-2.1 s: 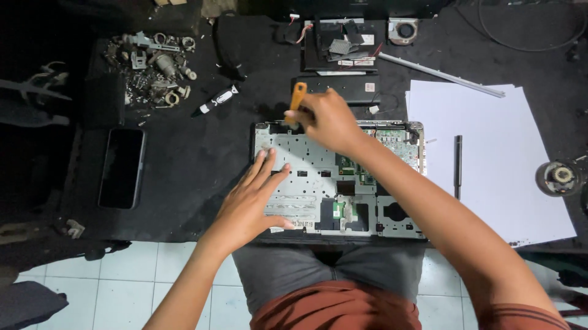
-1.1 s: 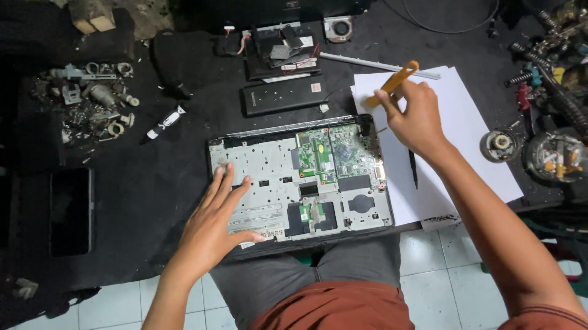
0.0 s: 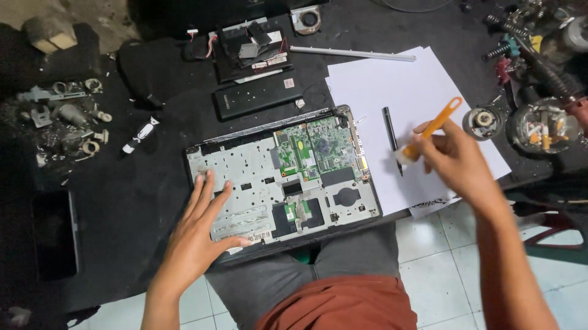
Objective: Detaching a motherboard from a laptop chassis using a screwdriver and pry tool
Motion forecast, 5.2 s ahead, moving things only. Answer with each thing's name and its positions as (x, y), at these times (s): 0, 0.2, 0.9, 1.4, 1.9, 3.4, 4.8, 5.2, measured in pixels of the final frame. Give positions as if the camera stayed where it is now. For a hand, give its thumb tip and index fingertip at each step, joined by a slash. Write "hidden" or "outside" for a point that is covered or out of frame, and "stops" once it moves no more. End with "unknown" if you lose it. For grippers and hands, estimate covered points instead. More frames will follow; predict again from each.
orange-handled brush: (430, 129) (414, 130) (412, 135) stops
black precision screwdriver: (392, 139) (392, 139) (387, 110) (367, 75) (380, 76) (366, 90) (373, 88) (381, 82)
left hand: (248, 242)/(231, 181) (248, 242)/(231, 181) (262, 192)/(257, 165) (273, 170)/(275, 153) (269, 169)/(273, 173) (260, 165)/(261, 165) (261, 193)/(249, 161) (260, 191)/(249, 161)
right hand: (414, 141)/(414, 144) (419, 133)/(426, 118) (377, 134)/(375, 124) (354, 93)/(404, 52) (366, 91)/(413, 56) (355, 99)/(391, 70) (362, 98)/(394, 76) (368, 96)/(402, 70)

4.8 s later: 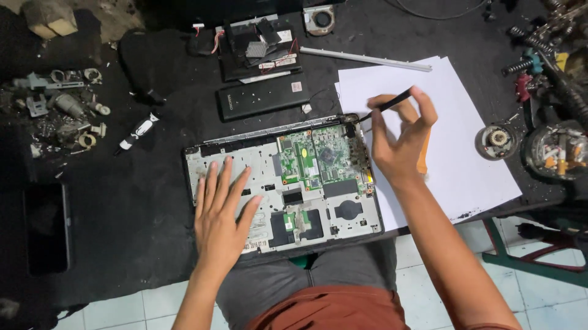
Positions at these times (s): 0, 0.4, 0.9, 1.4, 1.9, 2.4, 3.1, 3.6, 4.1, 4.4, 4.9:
black precision screwdriver: (387, 105) (395, 100) (395, 97) (406, 97) (402, 98) (399, 95) (390, 100) (302, 111) (292, 111) (286, 117) (285, 119)
left hand: (259, 201)/(249, 167) (259, 199)/(250, 167) (259, 200)/(249, 168) (304, 165)/(302, 146) (353, 130)/(351, 125) (247, 103)/(245, 90) (294, 207)/(284, 168) (291, 203)/(283, 171) stops
right hand: (373, 110)/(410, 92) (380, 108)/(418, 86) (380, 106)/(420, 80) (390, 102)/(452, 74) (389, 103)/(452, 75) (387, 100)/(438, 71) (378, 101)/(420, 89) (297, 119)/(324, 83) (289, 119)/(305, 87) (280, 127)/(293, 97) (279, 133)/(286, 103)

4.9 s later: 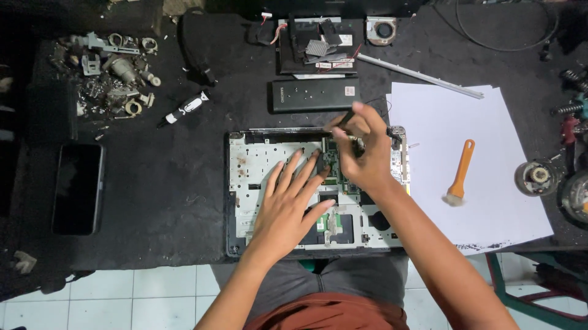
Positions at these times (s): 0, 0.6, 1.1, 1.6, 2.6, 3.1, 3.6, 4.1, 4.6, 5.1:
black precision screwdriver: (345, 120) (346, 117) (348, 116) (347, 119) (367, 110) (378, 106) (375, 106) (402, 93) (442, 178) hidden
left hand: (334, 202)/(329, 171) (334, 202)/(328, 172) (334, 203)/(329, 171) (334, 203)/(329, 172) (326, 158)/(321, 142) (324, 130)/(320, 129) (301, 103)/(300, 100) (323, 192)/(310, 161) (328, 196)/(318, 164) (326, 194)/(322, 163)
right hand: (332, 133)/(352, 105) (338, 126)/(364, 94) (341, 125)/(367, 94) (341, 125)/(366, 96) (365, 115)/(412, 82) (370, 113)/(420, 82) (366, 113)/(412, 79) (400, 91)/(469, 65) (436, 192)/(465, 164) (404, 208)/(428, 177)

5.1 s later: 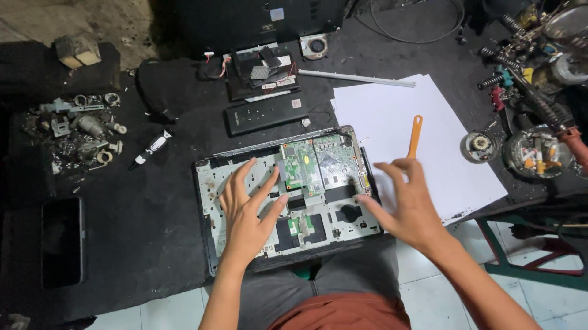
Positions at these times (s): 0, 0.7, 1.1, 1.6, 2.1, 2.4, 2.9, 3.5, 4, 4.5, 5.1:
black precision screwdriver: hidden hidden hidden hidden hidden (375, 177) (387, 155) (375, 101) (373, 98) (367, 104) (368, 103)
green motherboard with grey backing: (323, 165) (319, 162) (335, 138) (346, 72) (348, 83) stops
left hand: (286, 198)/(279, 171) (282, 198)/(278, 170) (278, 195)/(276, 171) (278, 194)/(279, 178) (279, 194)/(280, 180) (280, 193)/(281, 181) (276, 194)/(276, 177) (263, 215)/(246, 180) stops
right hand: (362, 197)/(374, 164) (341, 189)/(335, 168) (363, 138)/(345, 138) (372, 68)/(371, 67) (372, 123)/(378, 114) (379, 170)/(386, 160) (384, 152)/(383, 154) (363, 110)/(401, 74) (357, 110)/(391, 78) (353, 117)/(377, 88) (354, 115)/(382, 86)

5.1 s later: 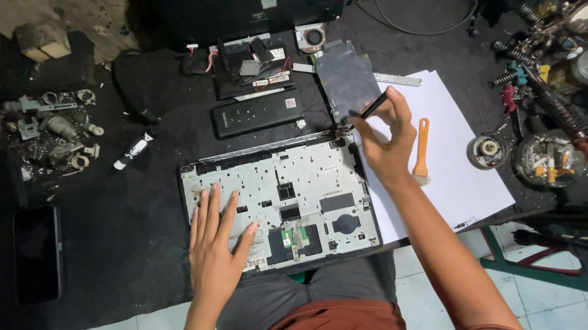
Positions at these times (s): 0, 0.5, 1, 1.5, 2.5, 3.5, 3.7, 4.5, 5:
black precision screwdriver: (371, 108) (373, 111) (374, 112) (378, 109) (386, 101) (392, 100) (392, 99) (384, 110) (274, 132)
left hand: (254, 228)/(236, 191) (255, 228)/(236, 192) (254, 228)/(235, 192) (254, 228)/(236, 192) (324, 159)/(326, 146) (269, 115)/(269, 116) (271, 115)/(271, 115) (250, 229)/(224, 192) (247, 229)/(220, 194)
right hand: (355, 120)/(388, 91) (354, 118)/(392, 95) (360, 116)/(397, 93) (366, 115)/(402, 92) (376, 107)/(423, 76) (387, 100)/(439, 71) (386, 99)/(439, 69) (377, 103)/(423, 93) (271, 138)/(285, 116)

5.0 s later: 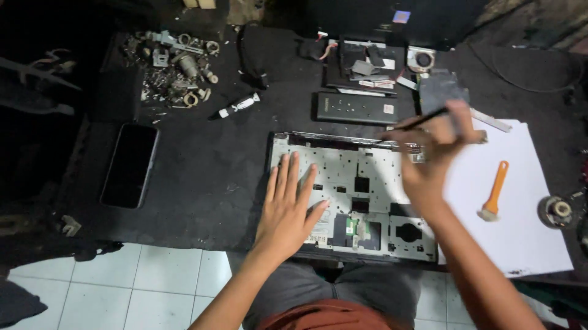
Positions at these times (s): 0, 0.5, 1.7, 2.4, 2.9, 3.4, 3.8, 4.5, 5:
black precision screwdriver: (415, 122) (297, 107) (285, 119) (288, 114) (286, 115) (285, 115) (286, 113) (297, 105) (339, 74)
left hand: (329, 204)/(316, 165) (325, 200)/(313, 167) (325, 201)/(314, 172) (324, 200)/(312, 173) (323, 200)/(311, 172) (323, 200)/(311, 171) (323, 200)/(312, 170) (324, 199)/(312, 168) (315, 190)/(309, 162)
right hand: (395, 129)/(450, 108) (285, 120)/(309, 86) (286, 128)/(287, 104) (277, 129)/(292, 96) (280, 126)/(290, 94) (278, 127)/(290, 94) (279, 125)/(293, 92) (293, 113)/(316, 78) (326, 87)/(360, 54)

